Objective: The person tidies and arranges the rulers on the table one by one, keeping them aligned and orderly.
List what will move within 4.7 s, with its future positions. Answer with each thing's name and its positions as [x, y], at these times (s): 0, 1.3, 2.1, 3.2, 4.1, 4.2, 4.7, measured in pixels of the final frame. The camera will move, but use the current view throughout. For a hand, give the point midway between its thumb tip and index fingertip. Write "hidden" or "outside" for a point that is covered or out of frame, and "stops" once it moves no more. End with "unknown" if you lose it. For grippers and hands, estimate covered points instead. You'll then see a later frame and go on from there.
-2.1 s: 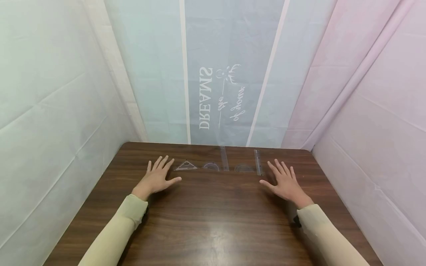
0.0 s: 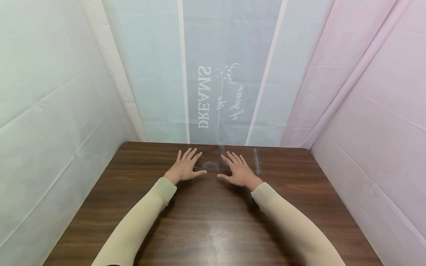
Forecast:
clear purple-edged protractor: [210, 166] [210, 166] [212, 165] [211, 163] [208, 167] [207, 168] [203, 173]
right hand: [223, 166] [217, 167] [217, 167] [216, 166] [214, 169] [213, 170] [211, 176]

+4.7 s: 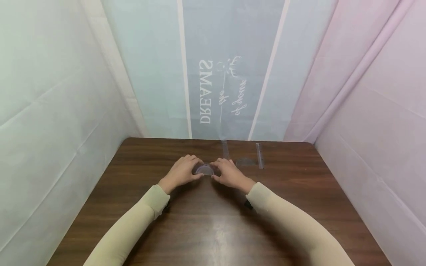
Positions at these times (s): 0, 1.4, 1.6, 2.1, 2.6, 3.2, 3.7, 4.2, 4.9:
clear purple-edged protractor: [205, 170] [193, 188] [190, 191] [184, 194] [181, 198] [178, 202] stops
left hand: [205, 170] [192, 190] [190, 192] [184, 196] [180, 201] [177, 204] stops
right hand: [213, 172] [201, 191] [199, 194] [193, 197] [189, 202] [186, 204] stops

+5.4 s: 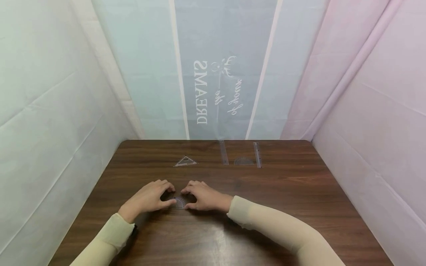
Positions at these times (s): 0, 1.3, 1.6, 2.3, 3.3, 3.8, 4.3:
left hand: [177, 199] [208, 177] [216, 173] [230, 168] [242, 164] stops
right hand: [184, 202] [228, 178] [237, 173] [247, 166] stops

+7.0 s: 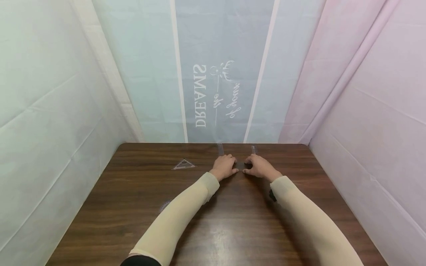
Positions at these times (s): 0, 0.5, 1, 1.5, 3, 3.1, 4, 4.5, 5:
clear gray protractor: [240, 166] [238, 166] [232, 170] [227, 172] [211, 185] [210, 186] [203, 199] [200, 203] [199, 203]
left hand: [241, 167] [240, 167] [233, 171] [228, 174] [211, 186] [209, 188] [202, 201] [199, 205] [199, 205]
right hand: [247, 168] [244, 168] [238, 172] [233, 175] [217, 188] [216, 189] [209, 202] [205, 206] [205, 206]

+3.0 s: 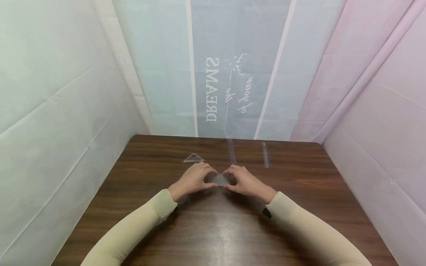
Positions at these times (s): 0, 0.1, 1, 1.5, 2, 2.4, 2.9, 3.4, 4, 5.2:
clear gray protractor: [220, 180] [219, 181] [212, 193] [208, 197] stops
left hand: [220, 181] [218, 183] [211, 195] [208, 199] [207, 199] [207, 199] [207, 199] [207, 199] [210, 196] [225, 162]
right hand: [226, 183] [225, 184] [217, 197] [214, 201] [213, 201] [213, 200] [213, 200] [213, 201] [213, 199] [235, 168]

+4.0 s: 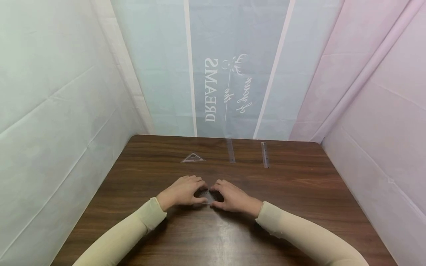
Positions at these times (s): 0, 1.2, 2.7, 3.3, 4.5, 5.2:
left hand: [209, 196] [224, 162] [232, 149] [229, 147] [225, 145] [225, 146]
right hand: [213, 199] [234, 168] [233, 164] [233, 163] [236, 164] [237, 164]

